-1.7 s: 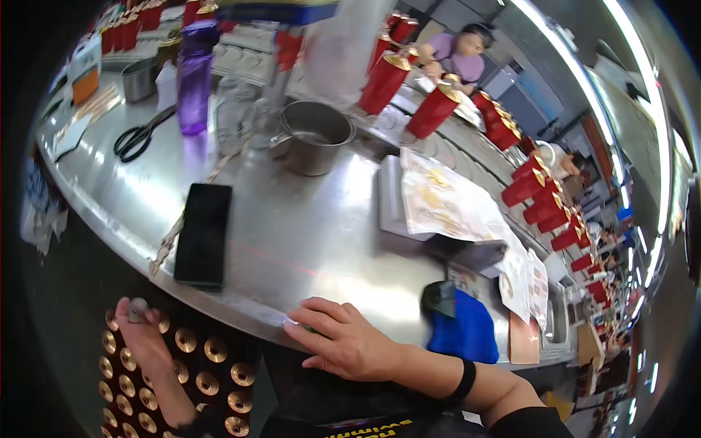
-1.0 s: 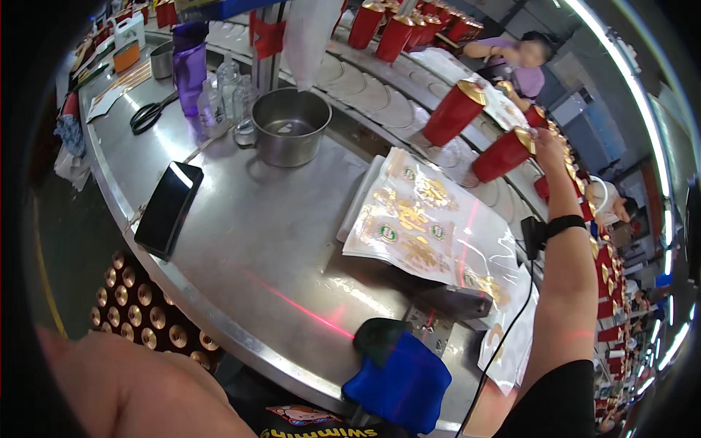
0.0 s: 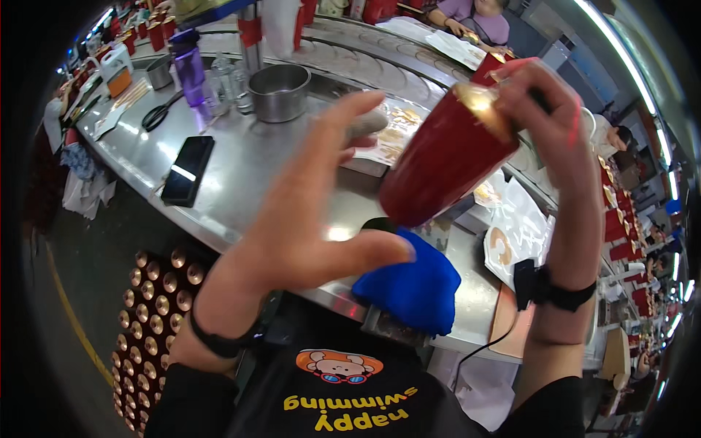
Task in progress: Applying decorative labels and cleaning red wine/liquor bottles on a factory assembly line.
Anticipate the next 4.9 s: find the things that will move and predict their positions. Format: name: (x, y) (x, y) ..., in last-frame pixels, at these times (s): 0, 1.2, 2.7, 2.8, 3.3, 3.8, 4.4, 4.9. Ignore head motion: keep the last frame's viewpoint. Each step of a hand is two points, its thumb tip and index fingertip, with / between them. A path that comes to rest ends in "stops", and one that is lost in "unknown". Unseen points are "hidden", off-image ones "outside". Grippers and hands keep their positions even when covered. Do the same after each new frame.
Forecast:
red bottle with gold shoulder: (447, 153) (322, 193) (283, 234) (285, 233) (319, 214) (337, 201) (322, 193) (310, 183)
curved gold decal: (499, 245) (499, 245) (520, 213) (525, 212) (514, 219) (481, 112) (358, 179) (370, 174)
left hand: (390, 251)/(359, 105) (344, 207)/(282, 142) (311, 275)/(262, 205) (311, 269)/(261, 200) (339, 264)/(287, 177) (358, 250)/(294, 171) (309, 178)/(311, 153) (303, 181)/(308, 147)
right hand: (502, 92)/(507, 93) (384, 253)/(372, 206) (526, 208)/(531, 206) (529, 205)/(533, 203) (523, 211)/(526, 219) (503, 141)/(487, 145) (361, 191)/(371, 201) (361, 181)/(363, 191)

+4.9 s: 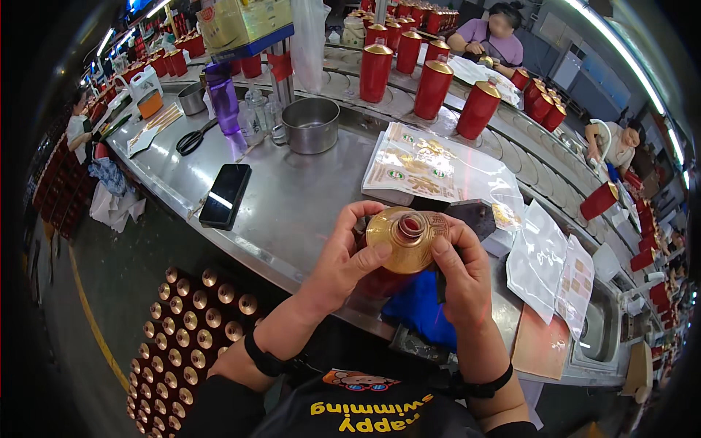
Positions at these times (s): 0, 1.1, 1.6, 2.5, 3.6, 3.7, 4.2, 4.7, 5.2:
red bottle with gold shoulder: (398, 251) (394, 255) (404, 260) (377, 245) (355, 230) (358, 229) (350, 230) (341, 232) (343, 227)
curved gold decal: (432, 229) (427, 233) (438, 240) (392, 217) (351, 202) (364, 203) (356, 201) (358, 204) (355, 198)
left hand: (388, 245)/(381, 206) (375, 240)/(381, 210) (383, 241)/(391, 217) (357, 212)/(368, 202) (347, 245)/(334, 187) (348, 269)/(331, 213) (344, 289)/(327, 241) (332, 244)/(316, 198) (337, 254)/(313, 205)
right hand: (431, 241)/(431, 249) (433, 242)/(429, 241) (422, 257)/(430, 243) (390, 246)/(406, 224) (370, 235)/(386, 211) (368, 234)/(385, 213) (371, 225)/(378, 218) (368, 221)/(375, 222) (367, 223)/(374, 222)

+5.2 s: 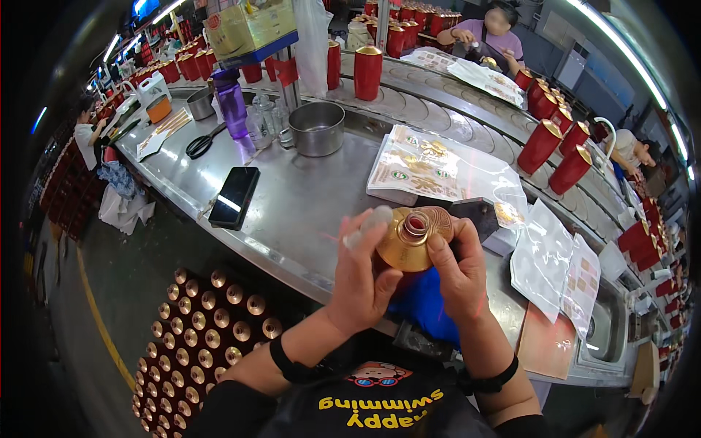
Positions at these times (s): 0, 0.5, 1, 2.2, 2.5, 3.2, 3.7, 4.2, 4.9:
red bottle with gold shoulder: (409, 244) (403, 244) (401, 243) (414, 243) (424, 246) (438, 262) stops
curved gold decal: (438, 222) (436, 228) (431, 215) (446, 220) (445, 235) (457, 256) stops
left hand: (403, 270)/(382, 224) (404, 258)/(375, 209) (402, 259)/(375, 204) (423, 262)/(398, 202) (421, 259)/(405, 198) (448, 274)/(423, 215) (445, 269)/(431, 218) (449, 274)/(432, 219) (443, 262)/(435, 222)
right hand: (430, 240)/(434, 239) (424, 243)/(432, 243) (426, 238)/(431, 235) (443, 236)/(439, 230) (459, 233)/(442, 215) (459, 278)/(465, 236) (462, 260)/(459, 229) (461, 261)/(455, 228) (461, 257)/(452, 226)

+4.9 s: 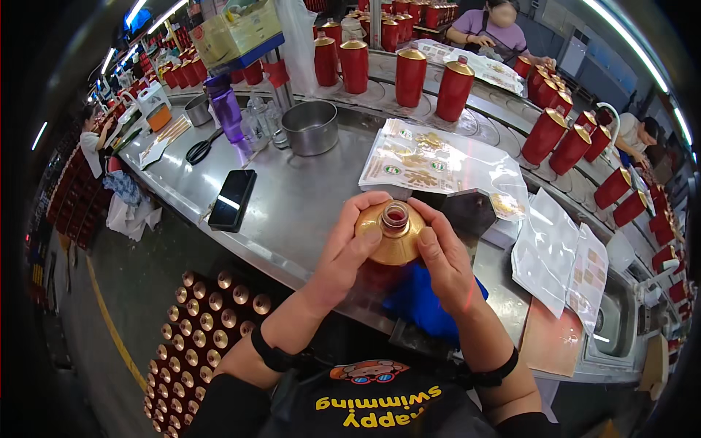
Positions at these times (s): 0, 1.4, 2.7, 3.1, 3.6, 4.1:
red bottle with gold shoulder: (391, 239) (391, 246) (397, 250) (399, 251) stops
curved gold decal: (407, 234) (410, 241) (410, 253) (412, 255) (414, 254) (418, 252)
dark green squeegee card: (427, 200) (427, 200) (427, 200) (427, 200) (427, 200) (456, 293)
left hand: (384, 236)/(385, 198) (379, 296)/(375, 256) (396, 248)/(398, 205) (398, 257)/(398, 204) (402, 268)/(398, 204) (402, 265)/(399, 206)

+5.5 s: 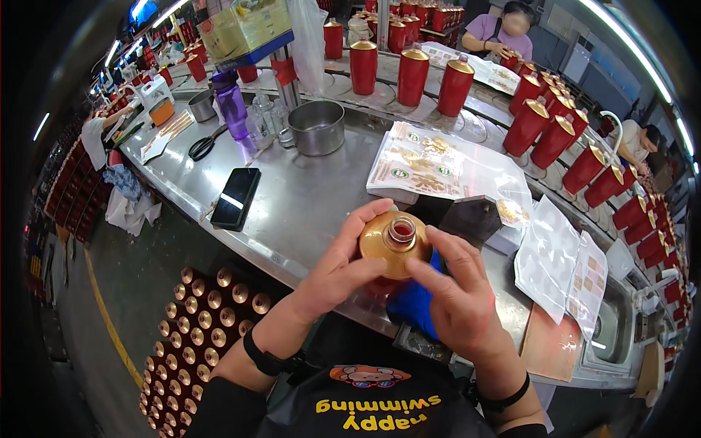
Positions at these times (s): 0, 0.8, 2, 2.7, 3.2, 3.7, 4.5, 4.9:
red bottle with gold shoulder: (394, 249) (390, 246) (406, 236) (371, 232) (373, 233) (366, 225) (361, 221) (360, 226)
curved gold decal: (406, 253) (395, 250) hidden (380, 234) (380, 235) (374, 228) (368, 224) (368, 229)
left hand: (385, 260)/(387, 202) (368, 231)/(389, 207) (395, 200)/(411, 186) (348, 212)/(365, 191) (346, 221)/(365, 196) (344, 204)/(363, 190) (340, 188)/(362, 185) (338, 223)/(341, 186)
right hand: (424, 288)/(412, 252) (407, 250)/(411, 221) (439, 215)/(435, 198) (389, 231)/(392, 200) (387, 240)/(392, 203) (383, 228)/(387, 197) (375, 221)/(380, 190) (395, 217)/(383, 197)

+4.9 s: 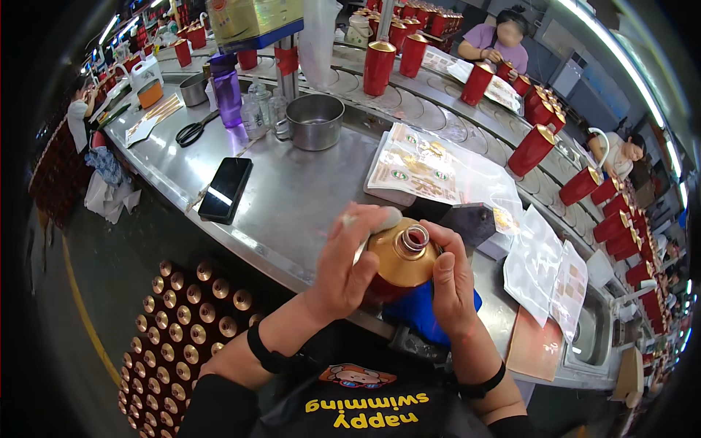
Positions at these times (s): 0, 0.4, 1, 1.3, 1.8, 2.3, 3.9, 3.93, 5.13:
red bottle with gold shoulder: (401, 260) (411, 268) (397, 266) (395, 262) (391, 261) (384, 256) (383, 250) stops
curved gold decal: (410, 264) (427, 273) (411, 267) (409, 264) (403, 262) (396, 261) (393, 258) stops
dark green squeegee card: (428, 211) (428, 211) (441, 266) (435, 271) (429, 254) (436, 240) (408, 193) (409, 197) (403, 191)
left hand: (381, 258)/(385, 213) (413, 310)/(428, 306) (404, 278)/(379, 224) (404, 278)/(380, 225) (402, 295)/(372, 212) (391, 298)/(364, 209) (388, 280)/(380, 215) (387, 280)/(380, 215) (374, 267)/(383, 213)
right hand: (439, 253)/(421, 226) (451, 272)/(430, 243) (457, 260)/(464, 242) (454, 265)/(459, 245) (444, 272)/(457, 257) (452, 222)/(449, 217) (408, 180)/(418, 175) (406, 181)/(414, 176) (389, 182)/(395, 182)

